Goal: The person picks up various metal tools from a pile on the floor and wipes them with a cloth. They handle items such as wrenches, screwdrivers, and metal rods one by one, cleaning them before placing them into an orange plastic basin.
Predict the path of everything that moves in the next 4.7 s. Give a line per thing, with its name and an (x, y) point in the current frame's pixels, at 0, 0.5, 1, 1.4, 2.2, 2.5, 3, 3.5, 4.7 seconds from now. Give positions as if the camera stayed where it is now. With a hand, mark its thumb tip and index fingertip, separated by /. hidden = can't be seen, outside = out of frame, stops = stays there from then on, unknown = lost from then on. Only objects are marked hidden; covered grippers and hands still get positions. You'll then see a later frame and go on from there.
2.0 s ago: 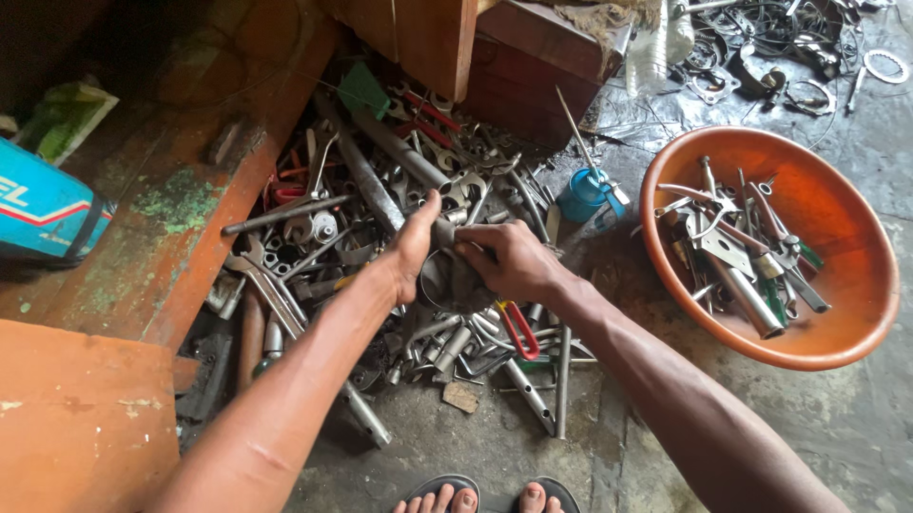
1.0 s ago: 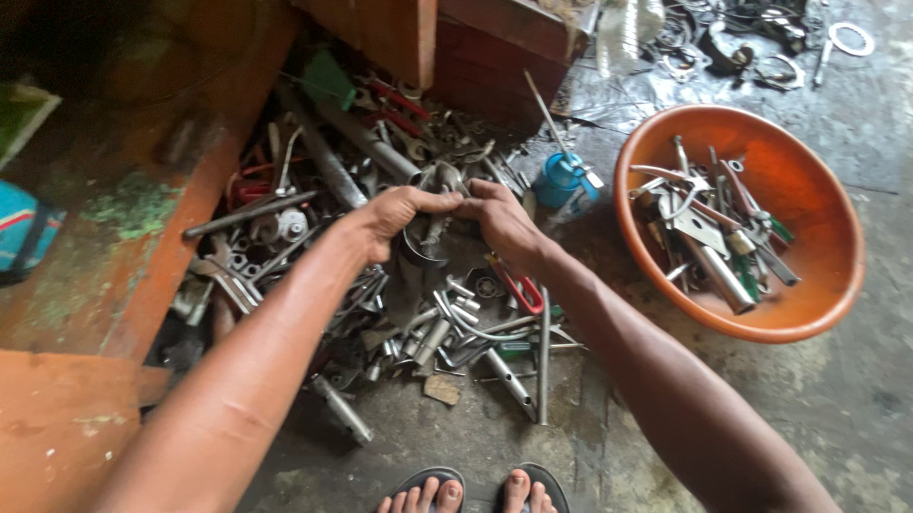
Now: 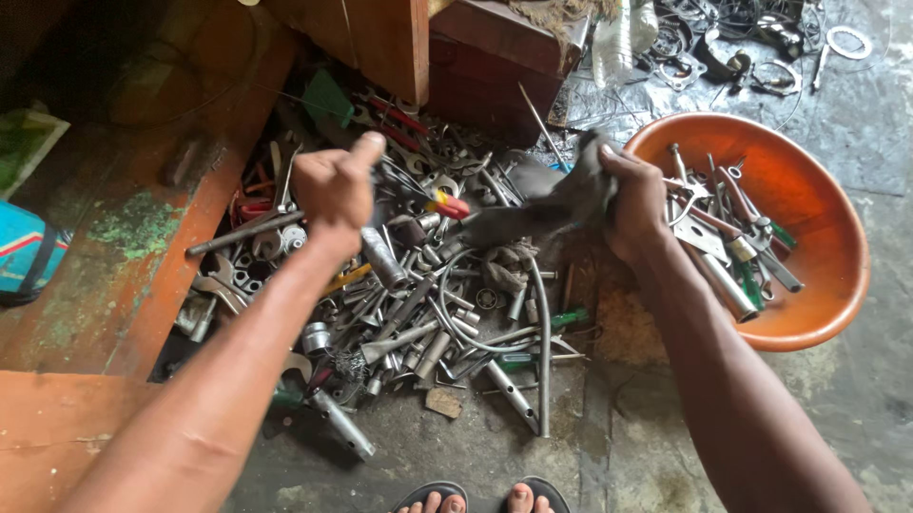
grey cloth: (568, 200) (449, 244) (442, 205) (431, 241) (501, 277) (535, 237) (488, 276) (456, 211) (435, 243)
red-handled ring compressor pliers: (431, 197) (402, 193) (408, 190) (402, 218) (421, 225) (390, 219) (425, 241) (427, 237) (401, 206)
left hand: (375, 140)/(359, 190) (366, 157)/(370, 176) (418, 187)/(390, 220) (379, 198)/(374, 223) (361, 221)/(354, 224) (335, 210)/(340, 224) (383, 183)/(384, 213) (393, 170)/(392, 201) (377, 170)/(414, 195)
right hand: (605, 144)/(591, 149) (447, 221)/(458, 222) (430, 213)/(445, 216) (424, 239)/(445, 227) (492, 245)/(472, 229) (560, 182)/(545, 168) (457, 245)/(439, 227) (458, 216)/(456, 209) (438, 262)/(419, 265)

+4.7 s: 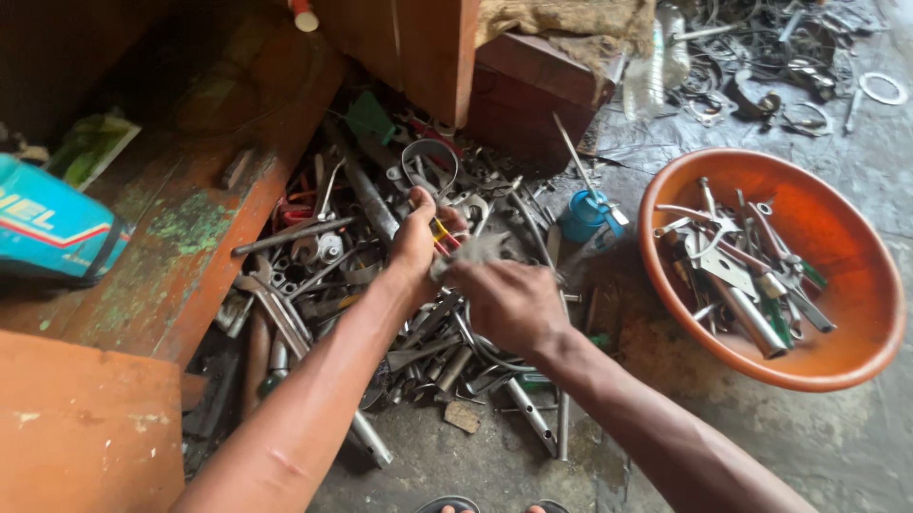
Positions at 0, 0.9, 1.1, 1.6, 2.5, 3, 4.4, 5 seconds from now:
grey cloth: (474, 256) (480, 300) (456, 280) (472, 270) (457, 283) (457, 290) (482, 263) (523, 256)
red-handled ring compressor pliers: (439, 221) (452, 225) (425, 212) (399, 206) (427, 235) (420, 229) (445, 247) (505, 323)
left hand: (419, 187)/(452, 211) (443, 211)/(459, 228) (406, 191)/(426, 208) (382, 193)/(403, 204) (422, 215)/(463, 211) (411, 207)/(450, 185) (433, 233)/(452, 237) (503, 286)/(518, 308)
right hand: (476, 275)/(457, 277) (461, 220)/(458, 207) (452, 274)/(443, 276) (466, 245)/(463, 217) (440, 274)/(438, 252) (446, 258)/(442, 243) (488, 250)/(480, 235) (527, 188)/(536, 182)

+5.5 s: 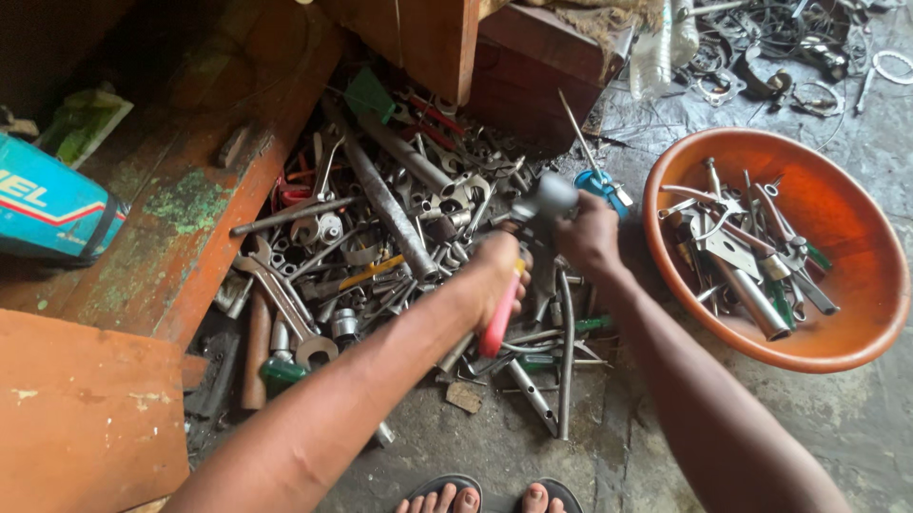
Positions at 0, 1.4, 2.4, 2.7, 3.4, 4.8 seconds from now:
grey cloth: (553, 254) (507, 236) (493, 249) (502, 279) (513, 288) (416, 190)
red-handled ring compressor pliers: (519, 264) (473, 300) (452, 282) (441, 247) (552, 192) (732, 210)
left hand: (510, 246)/(526, 262) (492, 241)/(499, 290) (477, 283)/(469, 289) (445, 261)/(438, 254) (517, 212)/(505, 200) (415, 154)/(434, 166)
right hand: (551, 216)/(557, 205) (477, 196)/(510, 169) (482, 250)/(497, 195) (525, 260)/(514, 210) (522, 232)/(523, 227) (554, 205)/(576, 215)

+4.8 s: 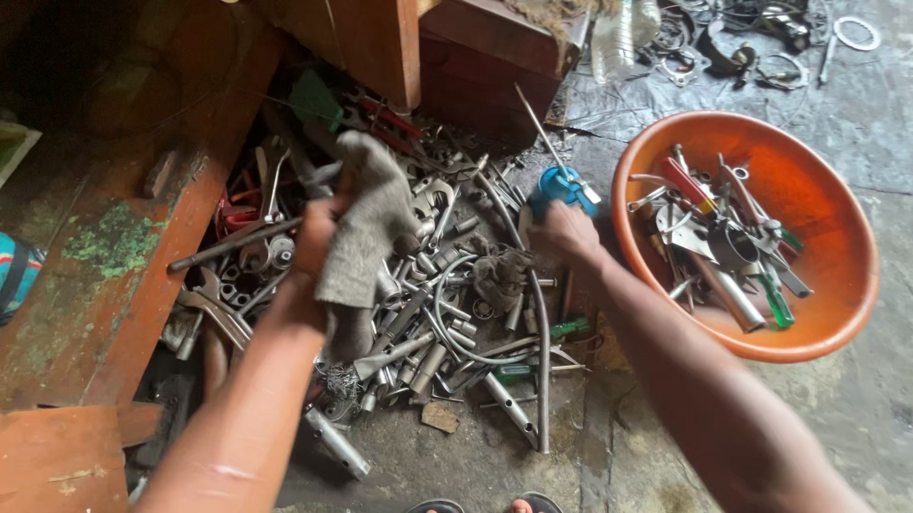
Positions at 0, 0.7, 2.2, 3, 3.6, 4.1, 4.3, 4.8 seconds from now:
grey cloth: (365, 221) (391, 247) (378, 253) (414, 235) (330, 207) (425, 251) (440, 278) (450, 282)
flat metal file: hidden hidden (516, 242) (388, 199) (432, 186) (443, 186) (465, 219) (491, 218)
left hand: (361, 182)/(383, 193) (385, 205)/(405, 208) (357, 206)/(394, 227) (410, 218)/(422, 208) (293, 176)/(324, 167) (425, 237)/(448, 235) (439, 261)/(460, 254) (443, 270)/(455, 269)
right hand: (522, 217)/(546, 225) (526, 237)/(548, 242) (531, 245)/(534, 255) (420, 285)/(433, 289) (461, 241)/(454, 269) (485, 192)/(474, 214) (476, 183)/(467, 214) (530, 175)/(511, 206)

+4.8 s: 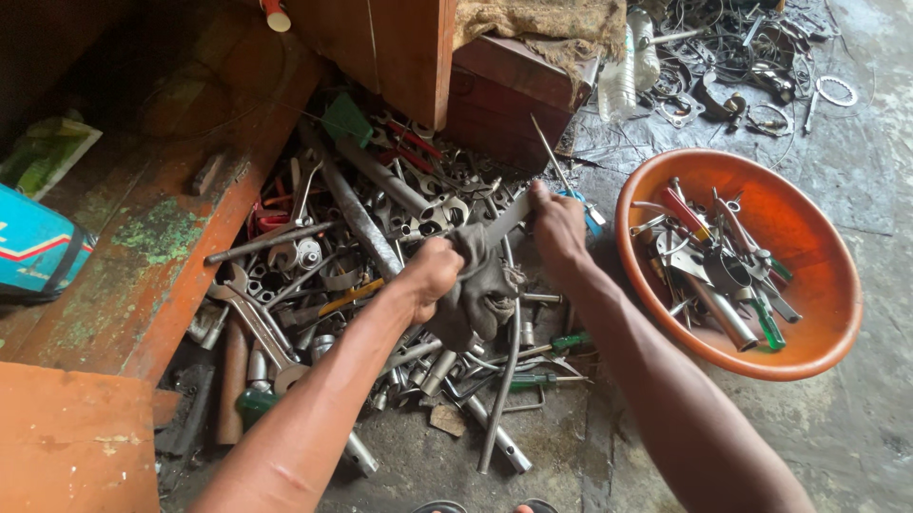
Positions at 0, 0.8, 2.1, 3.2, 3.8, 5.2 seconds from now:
grey cloth: (468, 278) (368, 242) (436, 254) (488, 291) (437, 227) (333, 225)
long grey hose: (515, 328) (515, 328) (560, 227) (518, 306) (477, 252) (468, 256)
wooden cabinet door: (389, 50) (389, 50) (389, 50) (324, 65) (381, 55) (381, 55)
left hand: (461, 267)/(473, 267) (339, 204)/(362, 214) (409, 189)/(447, 203) (444, 235)/(484, 255) (403, 159)/(428, 183) (248, 156)/(276, 162)
right hand: (543, 184)/(525, 212) (530, 271)/(535, 263) (552, 250)/(555, 237) (523, 331)/(527, 316) (453, 293)/(469, 271) (502, 280)/(499, 267)

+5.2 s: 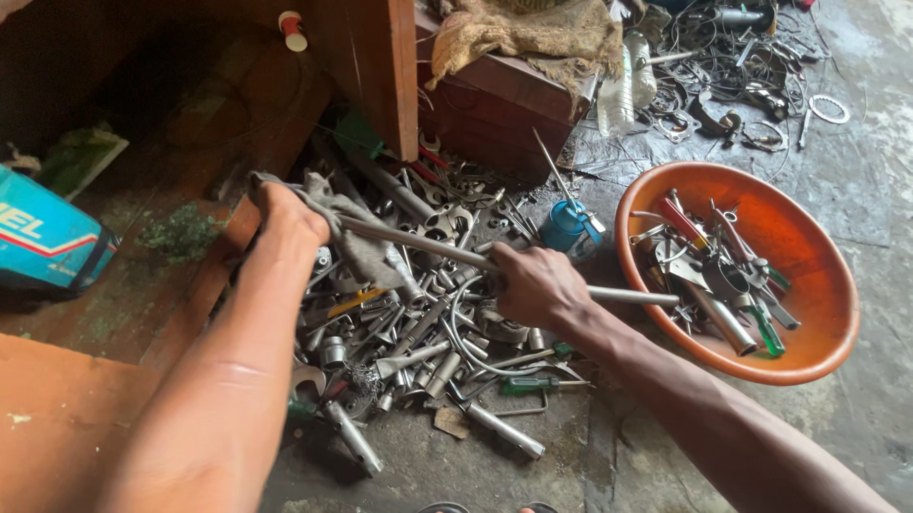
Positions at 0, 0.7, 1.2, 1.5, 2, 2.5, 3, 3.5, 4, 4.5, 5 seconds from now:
grey cloth: (342, 231) (281, 225) (458, 244) (473, 259) (465, 239) (467, 225) (470, 249) (602, 254) (519, 289) (564, 220) (664, 196)
long grey hose: (471, 258) (449, 242) (491, 233) (452, 251) (469, 267) (474, 243) (452, 222) (460, 205) (467, 164) (618, 189) (707, 178)
left hand: (265, 165)/(291, 171) (220, 178)/(242, 186) (429, 190)/(460, 206) (422, 207)/(428, 220) (467, 229)/(491, 241) (484, 231)/(487, 241) (389, 217)/(395, 231) (351, 230)/(358, 236) (362, 214)/(364, 220) (488, 197)/(488, 165) (408, 213)/(399, 210)
right hand: (503, 280)/(500, 268) (549, 296)/(542, 284) (505, 258)/(504, 245) (508, 209)/(505, 196) (494, 179)/(454, 225) (475, 225)/(473, 221) (472, 219)/(496, 248) (637, 220)/(641, 252) (523, 254)/(508, 255) (636, 184)/(610, 190) (725, 163)/(697, 158)

